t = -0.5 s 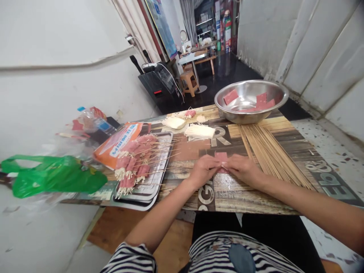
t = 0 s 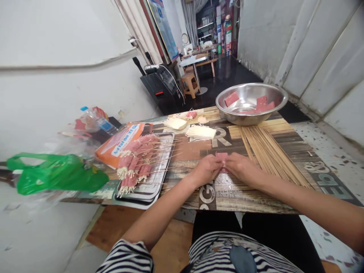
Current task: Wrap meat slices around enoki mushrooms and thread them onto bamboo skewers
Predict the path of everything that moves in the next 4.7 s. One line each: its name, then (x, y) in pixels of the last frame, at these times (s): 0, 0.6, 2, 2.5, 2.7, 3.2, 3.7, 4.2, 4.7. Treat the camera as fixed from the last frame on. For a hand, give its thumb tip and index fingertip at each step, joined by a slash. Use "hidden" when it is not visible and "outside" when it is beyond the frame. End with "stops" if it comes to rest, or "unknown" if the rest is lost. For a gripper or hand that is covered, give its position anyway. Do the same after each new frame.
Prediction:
left hand: (223, 166)/(224, 169) (225, 171)/(224, 169) (224, 164)/(224, 161) (221, 162)/(222, 163) (221, 159)/(223, 161) (222, 163)/(222, 162) unknown
right hand: (224, 166)/(222, 168) (227, 170)/(228, 171) (223, 161)/(223, 159) (225, 167)/(221, 163) stops

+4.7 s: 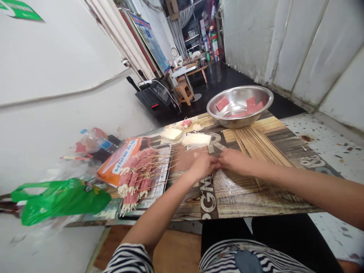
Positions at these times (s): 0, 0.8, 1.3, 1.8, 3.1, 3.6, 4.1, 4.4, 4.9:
bamboo skewer: hidden hidden hidden hidden (234, 170) (233, 169) (233, 169) (232, 168) (228, 164)
left hand: (219, 165)/(218, 169) (216, 162)/(218, 163) (218, 159)/(218, 160) (220, 160)/(222, 158) stops
right hand: (220, 165)/(223, 167) (217, 161)/(220, 162) (216, 160)/(217, 160) (249, 141)/(254, 143) (243, 180)/(242, 184) (242, 180)/(240, 184) (241, 179)/(239, 182) (242, 179)/(240, 182) (237, 171)/(235, 172)

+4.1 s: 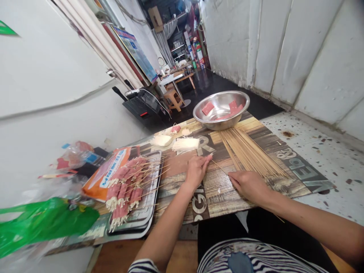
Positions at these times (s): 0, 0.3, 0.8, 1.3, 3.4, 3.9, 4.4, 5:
pink meat slice: (209, 157) (210, 157) (209, 158) (209, 157) (213, 147) stops
bamboo skewer: (221, 168) (220, 168) (216, 164) (216, 163) (223, 148) (223, 148) (223, 148) hidden
left hand: (211, 160)/(213, 159) (211, 160)/(213, 159) (211, 160)/(213, 160) (209, 162)/(212, 159) (204, 165)/(204, 175) (205, 165)/(205, 174) (204, 162)/(204, 171) (197, 158)/(198, 169)
right hand: (230, 178)/(229, 181) (231, 178)/(230, 181) (226, 170)/(225, 172) (225, 168)/(224, 170) unknown

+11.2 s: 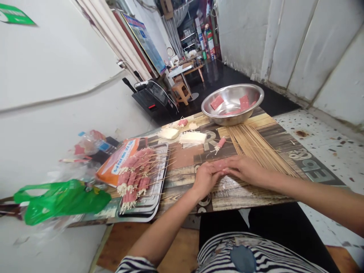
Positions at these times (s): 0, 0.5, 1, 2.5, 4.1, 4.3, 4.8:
pink meat slice: (223, 168) (220, 167) (220, 166) (220, 169) (216, 162) stops
left hand: (225, 172)/(228, 171) (221, 170)/(224, 169) (221, 173)/(223, 170) (221, 169)/(224, 169) (218, 163)/(218, 163) stops

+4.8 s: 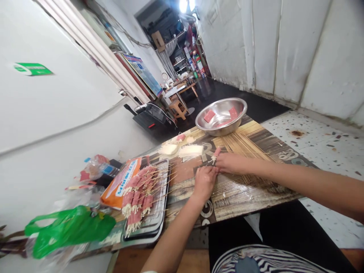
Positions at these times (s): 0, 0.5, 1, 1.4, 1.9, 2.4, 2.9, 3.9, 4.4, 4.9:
pink meat slice: (217, 152) (217, 150) (233, 181) (231, 180) (230, 178) (230, 179) (224, 176) (221, 151) (218, 153) (218, 153)
small enoki mushroom bunch: (213, 159) (215, 158) (226, 191) (225, 189) (224, 186) (223, 185) (218, 182) (217, 167) (217, 160) (217, 160)
bamboo skewer: hidden (224, 148) (242, 184) (240, 183) (239, 183) (238, 182) (232, 178) (226, 152) stops
pink meat slice: (217, 169) (219, 167) (219, 166) (219, 166) (219, 166) (219, 166) (219, 166) (218, 151) (214, 152) (214, 152)
small enoki mushroom bunch: hidden (222, 163) (221, 163) (221, 163) (221, 162) (221, 163) (221, 163) (216, 160) (213, 159) (213, 159)
left hand: (218, 171)/(218, 171) (218, 168)/(218, 171) (219, 167)/(218, 172) (219, 167)/(218, 171) (220, 166)/(218, 173) (220, 167)/(218, 173) (219, 168)/(218, 175) (224, 153)/(220, 155) (212, 165)/(212, 167) (211, 168)/(214, 174)

